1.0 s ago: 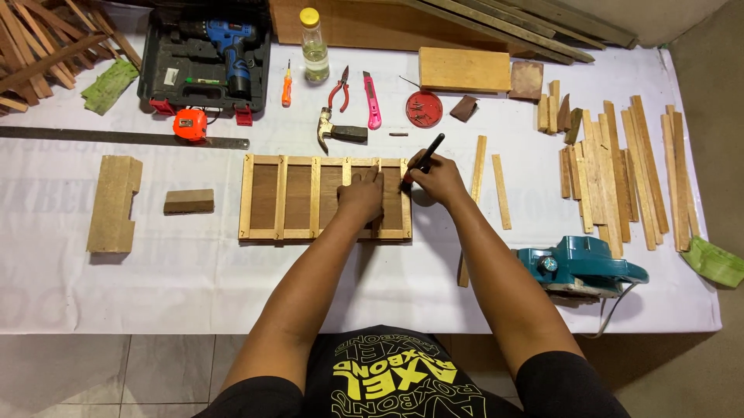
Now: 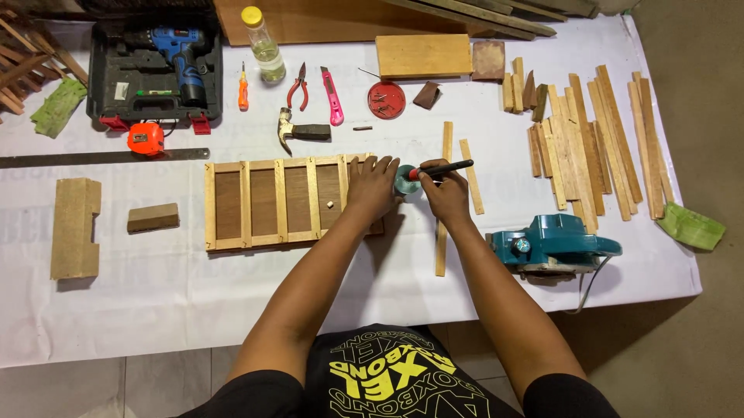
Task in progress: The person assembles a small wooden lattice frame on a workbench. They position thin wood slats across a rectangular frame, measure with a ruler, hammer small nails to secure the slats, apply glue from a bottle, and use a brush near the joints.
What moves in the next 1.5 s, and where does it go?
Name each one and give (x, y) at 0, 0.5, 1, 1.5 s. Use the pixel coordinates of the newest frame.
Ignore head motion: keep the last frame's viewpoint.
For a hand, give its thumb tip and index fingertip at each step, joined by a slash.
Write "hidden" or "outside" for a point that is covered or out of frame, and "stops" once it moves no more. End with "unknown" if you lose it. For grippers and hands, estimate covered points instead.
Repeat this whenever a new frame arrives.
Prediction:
black-handled brush with red band: (442, 168) (449, 160) (372, 164) (242, 180)
small round teal glue container: (405, 180) (412, 170) (325, 178) (200, 199)
left hand: (400, 203)/(396, 159) (412, 189)/(406, 155) (331, 199)/(320, 158) (211, 219)/(191, 178)
right hand: (421, 175)/(422, 167) (427, 166)/(428, 159) (345, 171)/(346, 165) (214, 192)/(219, 188)

